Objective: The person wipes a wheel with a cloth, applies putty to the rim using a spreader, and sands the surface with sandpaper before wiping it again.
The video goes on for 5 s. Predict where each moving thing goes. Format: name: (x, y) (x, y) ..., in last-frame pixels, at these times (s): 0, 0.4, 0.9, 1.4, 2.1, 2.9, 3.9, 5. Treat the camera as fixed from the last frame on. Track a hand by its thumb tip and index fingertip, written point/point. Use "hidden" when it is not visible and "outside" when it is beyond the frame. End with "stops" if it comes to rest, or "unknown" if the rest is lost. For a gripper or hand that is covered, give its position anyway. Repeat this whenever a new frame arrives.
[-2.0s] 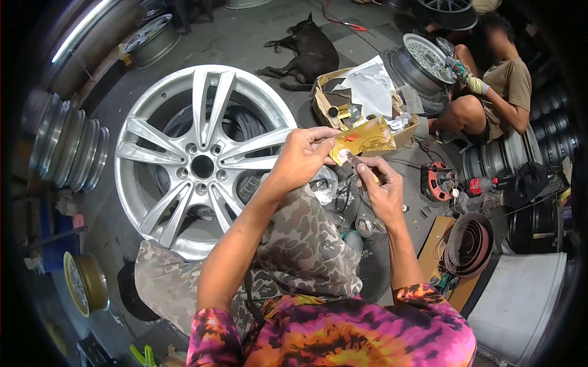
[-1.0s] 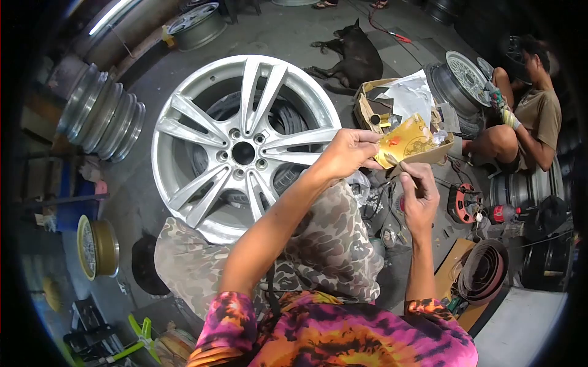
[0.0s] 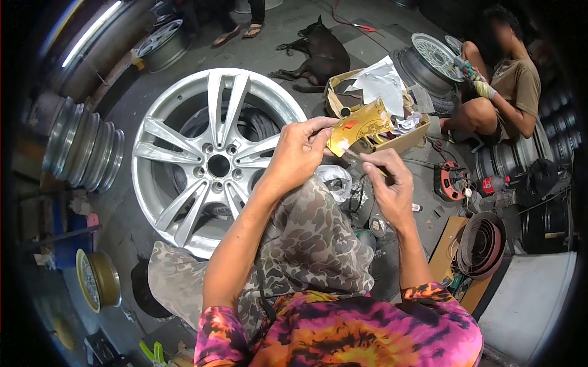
yellow putty mixing card: (359, 126) (363, 130) (354, 122) (294, 123) (171, 226) (206, 238) (133, 207) (204, 181)
small metal putty spreader: (360, 159) (365, 153) (356, 156) (329, 185) (265, 66) (288, 91) (275, 161) (216, 202)
large silver double-spoke wheel: (220, 163) (220, 163) (220, 163) (220, 163) (214, 166) (226, 163) (193, 192) (182, 198)
left hand: (331, 131)/(338, 124) (332, 133)/(342, 126) (322, 136)/(329, 128) (261, 150)/(272, 139) (154, 231)/(157, 235) (194, 240)/(200, 242) (126, 219)/(131, 214) (185, 197)/(195, 187)
right hand: (370, 166)/(368, 156) (372, 159)/(367, 154) (362, 169)/(364, 156) (344, 195)/(340, 186) (260, 80)/(271, 83) (286, 100)/(288, 98) (272, 173)/(282, 172) (236, 207)/(218, 201)

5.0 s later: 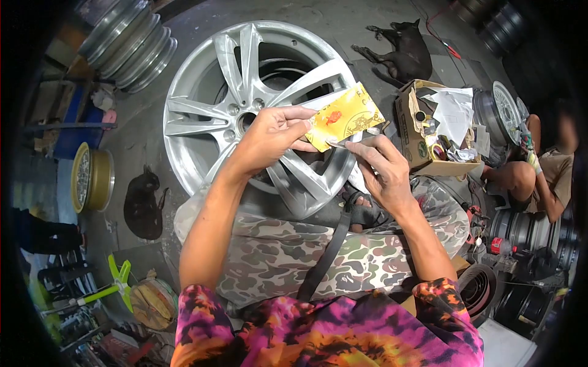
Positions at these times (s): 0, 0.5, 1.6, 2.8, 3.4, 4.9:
yellow putty mixing card: (344, 117) (344, 113) (346, 110) (323, 93) (243, 72) (250, 73)
small metal putty spreader: (343, 145) (345, 142) (346, 149) (347, 148) (359, 79) (371, 93)
left hand: (313, 121)/(319, 116) (314, 120)/(321, 116) (314, 120)/(321, 110) (291, 109)/(298, 100) (216, 96)/(220, 86) (215, 99)/(218, 88)
right hand: (362, 161)/(353, 145) (362, 155)/(358, 141) (354, 156)/(348, 152) (366, 155)/(361, 146) (368, 87)/(362, 78) (385, 95)/(375, 85)

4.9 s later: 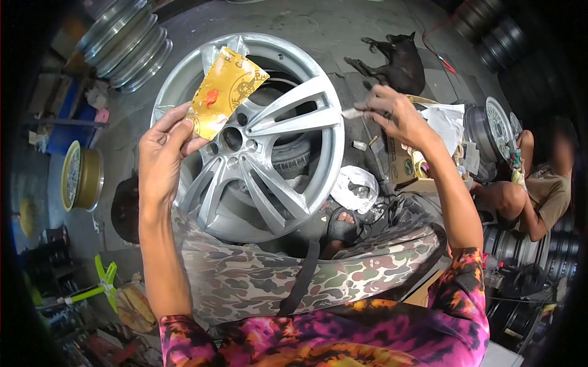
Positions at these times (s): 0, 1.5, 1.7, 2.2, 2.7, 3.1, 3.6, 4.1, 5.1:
small metal putty spreader: (356, 113) (348, 92) (352, 108) (350, 102) (353, 108) (345, 90) (342, 84) (342, 91) (347, 111)
right hand: (372, 116)/(361, 105) (368, 99)/(351, 84) (370, 113)/(355, 100) (357, 108)/(351, 98) (365, 112)/(357, 102) (357, 91)/(357, 85) (352, 85)/(353, 80) (352, 89)/(353, 86) (350, 118)/(346, 111)

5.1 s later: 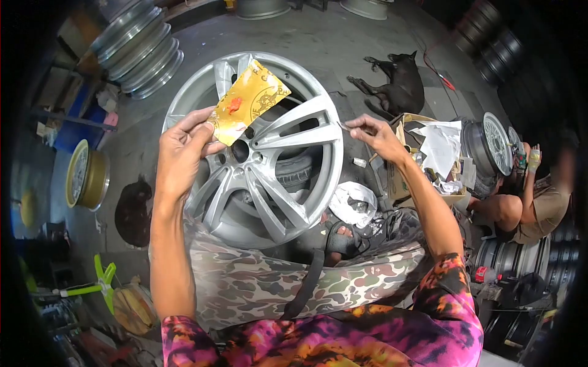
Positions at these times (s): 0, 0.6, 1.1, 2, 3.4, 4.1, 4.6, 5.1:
yellow putty mixing card: (247, 99) (246, 98) (226, 95) (194, 105) (256, 98) (251, 101) stops
small metal putty spreader: (350, 128) (350, 123) (351, 103) (339, 86) (303, 148) (342, 82) (332, 69) (336, 80)
left hand: (212, 122)/(217, 109) (210, 120)/(218, 108) (197, 120)/(202, 110) (165, 134)/(171, 124) (221, 126)/(230, 112) (214, 125)/(221, 112) stops
right hand: (353, 134)/(349, 127) (359, 127)/(355, 117) (359, 111)/(357, 104) (350, 87)/(344, 78) (315, 147)/(308, 139) (346, 87)/(340, 79) (341, 71)/(333, 64) (339, 87)/(334, 80)

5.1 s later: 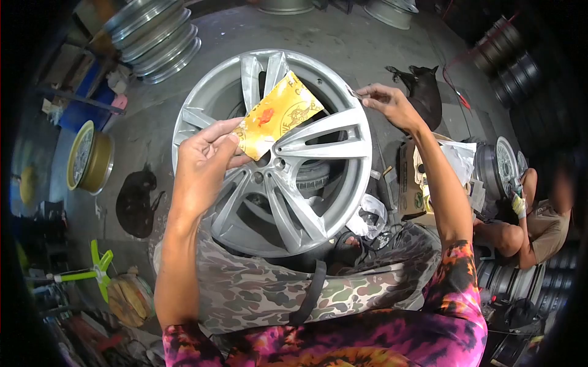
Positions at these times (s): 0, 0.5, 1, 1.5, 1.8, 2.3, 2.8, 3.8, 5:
yellow putty mixing card: (277, 114) (279, 115) (279, 117) (278, 119) (282, 121) (286, 123) (285, 124) (263, 118) (268, 117)
small metal putty spreader: (361, 95) (367, 100) (361, 89) (367, 100) (370, 97) (371, 109) (354, 81) (352, 78) (357, 87)
left hand: (236, 134)/(244, 121) (237, 135)/(246, 122) (237, 136)/(248, 122) (237, 137)/(247, 124) (243, 139)/(250, 127) (247, 138)/(255, 128) (245, 138)/(254, 129) (220, 137)/(232, 126) (224, 135)/(236, 124)
right hand: (364, 103)/(359, 95) (372, 105)/(366, 95) (373, 92)/(366, 82) (379, 102)/(373, 92) (377, 103)/(372, 93) (373, 115)/(368, 107) (361, 86)/(355, 76) (359, 78)/(359, 72) (364, 85)/(363, 84)

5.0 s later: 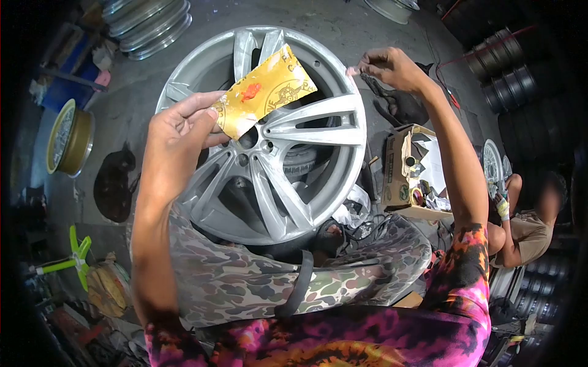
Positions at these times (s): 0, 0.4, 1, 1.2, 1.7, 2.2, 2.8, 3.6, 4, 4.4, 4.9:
yellow putty mixing card: (265, 91) (262, 90) (295, 137) (300, 154) (293, 137) (278, 124) stops
small metal putty spreader: (358, 71) (374, 79) (367, 85) (352, 59) (335, 55) (353, 49) (371, 54) (375, 58) (360, 57) (387, 72) (380, 69)
left hand: (212, 108)/(226, 96) (212, 109)/(224, 97) (246, 144)/(262, 131) (256, 163)/(270, 154) (242, 150)/(259, 138) (221, 152)/(240, 132) (218, 151)/(235, 131) stops
right hand: (366, 70)/(365, 69) (380, 84)/(375, 84) (371, 82)/(366, 81) (361, 59)/(357, 61) (329, 53)/(333, 51) (347, 59)/(357, 52) (364, 63)/(375, 60) (366, 68)/(377, 66) (358, 67)/(367, 65) (381, 80)/(391, 82) (376, 77)/(385, 78)

